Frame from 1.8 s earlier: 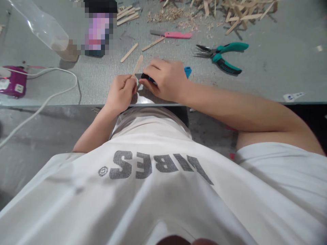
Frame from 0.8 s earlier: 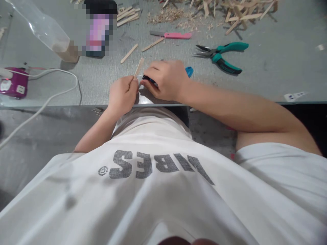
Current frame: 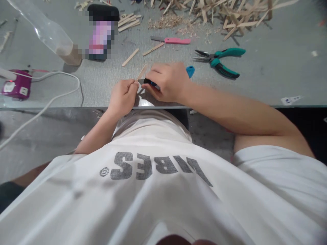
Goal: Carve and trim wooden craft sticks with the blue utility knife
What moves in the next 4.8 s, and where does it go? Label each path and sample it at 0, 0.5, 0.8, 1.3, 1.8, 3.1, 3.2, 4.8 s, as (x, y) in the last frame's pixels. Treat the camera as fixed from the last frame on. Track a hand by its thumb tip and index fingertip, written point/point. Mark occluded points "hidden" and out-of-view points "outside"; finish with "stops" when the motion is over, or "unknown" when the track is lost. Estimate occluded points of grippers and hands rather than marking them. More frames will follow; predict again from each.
blue utility knife: (166, 78) (167, 74) (166, 74) (165, 75) (208, 34) (166, 66) (160, 67) (175, 45)
wooden craft stick: (140, 76) (140, 79) (140, 79) (142, 78) (141, 77) (139, 60) (143, 55) hidden
left hand: (136, 83)/(129, 95) (136, 84)/(130, 96) (135, 84)/(129, 96) (136, 85)/(130, 95) (138, 85)/(130, 97) (135, 87)/(132, 79) (138, 84)/(135, 76) (136, 73)/(133, 71)
right hand: (140, 86)/(146, 83) (141, 87)/(145, 82) (143, 86)/(145, 81) (146, 89)/(150, 85) (178, 50)/(191, 47) (159, 71)/(160, 73) (154, 70)/(154, 72) (168, 51)/(165, 54)

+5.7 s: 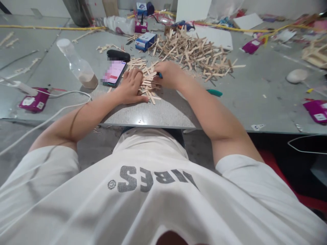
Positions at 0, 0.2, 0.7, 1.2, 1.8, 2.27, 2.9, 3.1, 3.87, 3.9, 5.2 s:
blue utility knife: (161, 75) (171, 79) (169, 80) (176, 63) (168, 57) (149, 61) (152, 69) (153, 71) (178, 77) (176, 81) (160, 105)
wooden craft stick: hidden hidden hidden hidden hidden (150, 78) (156, 72) (153, 67) (151, 104) (150, 104) (147, 107)
bunch of loose craft sticks: (143, 76) (144, 76) (143, 74) (145, 73) (142, 70) (141, 72) (146, 70) (143, 65) (141, 70) stops
plain wooden craft stick: (107, 94) (107, 94) (107, 94) (107, 94) (107, 94) (107, 94) (107, 94) (107, 94) (107, 94) (107, 94) (119, 99)
left hand: (149, 102)/(144, 84) (150, 103)/(145, 90) (148, 97)/(147, 87) (147, 88)/(147, 80) (147, 87)/(150, 86) (143, 89)/(144, 81) (149, 79)/(148, 71) (150, 71)/(144, 73) (142, 104)/(142, 111) (142, 103)/(142, 111) (108, 102)/(111, 103)
right hand: (155, 80)/(152, 79) (162, 83)/(159, 84) (157, 85)/(159, 85) (165, 70)/(169, 72) (161, 70)/(163, 67) (145, 72)/(147, 69) (150, 84)/(153, 80) (143, 83)/(148, 80) (159, 78)/(170, 87) (156, 83)/(169, 89) (151, 107)/(152, 110)

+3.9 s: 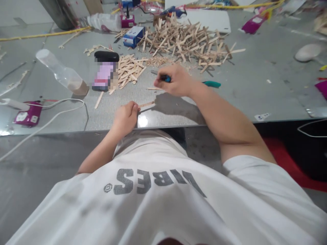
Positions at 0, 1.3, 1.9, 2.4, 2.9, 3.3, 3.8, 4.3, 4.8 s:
blue utility knife: (168, 79) (156, 107) (157, 105) (157, 108) (156, 104) (154, 107) (159, 97) (161, 95) (161, 94)
wooden craft stick: (145, 105) (142, 108) (142, 106) (144, 108) (146, 107) (145, 106) (143, 100) (142, 99) (142, 98)
plain wooden craft stick: (99, 100) (112, 104) (139, 90) stops
left hand: (136, 105)/(138, 113) (103, 108)/(106, 108) (127, 99)/(128, 100) (141, 110)/(138, 117) (142, 109)/(141, 117) (142, 108)/(138, 117) (137, 106)/(138, 112) (136, 105)/(137, 111) (136, 100)/(132, 113)
right hand: (147, 84)/(162, 87) (147, 107)/(149, 110) (148, 106)/(150, 108) (146, 109)/(154, 110) (148, 106)/(149, 108) (150, 107)/(147, 108) (148, 97)/(152, 95) unknown

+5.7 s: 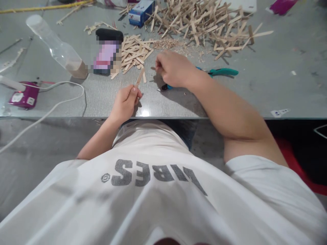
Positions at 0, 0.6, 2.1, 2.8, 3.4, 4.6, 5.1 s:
blue utility knife: (176, 82) (176, 82) (176, 82) (176, 82) (176, 82) hidden (165, 84)
wooden craft stick: (138, 80) (139, 78) (138, 80) (154, 91) (148, 78) (145, 80) (146, 80)
notched wooden craft stick: hidden (145, 84) (140, 84) (152, 77) (159, 72) stops
left hand: (138, 85)/(138, 99) (138, 86)/(139, 97) (139, 88)/(138, 92) (155, 98)/(148, 110) (150, 82)/(148, 95) (152, 83)/(147, 93) (152, 88)/(146, 92)
right hand: (155, 73)/(160, 71) (136, 84)/(145, 89) (139, 83)/(151, 92) (158, 91)/(151, 93) (156, 69)/(163, 72) unknown

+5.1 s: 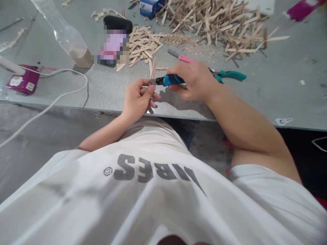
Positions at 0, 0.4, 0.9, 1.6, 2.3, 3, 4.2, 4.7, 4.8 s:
blue utility knife: (175, 80) (173, 80) (176, 78) (174, 79) (175, 81) (185, 68) (177, 80) (195, 55) (187, 64)
right hand: (166, 87)/(158, 76) (166, 87)/(161, 76) (168, 85)/(161, 74) (166, 85)/(160, 75) (167, 86)/(160, 78) (173, 77)/(170, 65) (168, 85)/(159, 78) (183, 59)/(174, 49) (176, 70)/(169, 59)

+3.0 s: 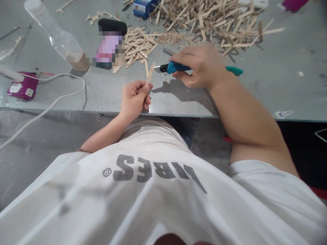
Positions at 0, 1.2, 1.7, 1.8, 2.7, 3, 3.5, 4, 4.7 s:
blue utility knife: (179, 67) (171, 78) (187, 53) (180, 63) (177, 80) stops
notched wooden craft stick: (160, 68) (160, 68) (160, 68) (160, 68) (164, 67) (165, 74) (159, 82) (156, 84) (159, 82)
left hand: (151, 83)/(151, 89) (153, 85)/(152, 89) (152, 83)/(150, 88) (150, 83)/(150, 88) (149, 74)/(145, 94) (148, 78)/(149, 91) (147, 85)/(150, 92) (151, 89)/(155, 94) (152, 83)/(153, 93)
right hand: (169, 76)/(166, 64) (164, 84)/(155, 77) (178, 58)/(169, 48) (171, 69)/(165, 58) (158, 68)/(169, 69) (160, 80)/(166, 79) (157, 91)/(163, 87) (150, 89)/(157, 90) (157, 89)/(163, 87)

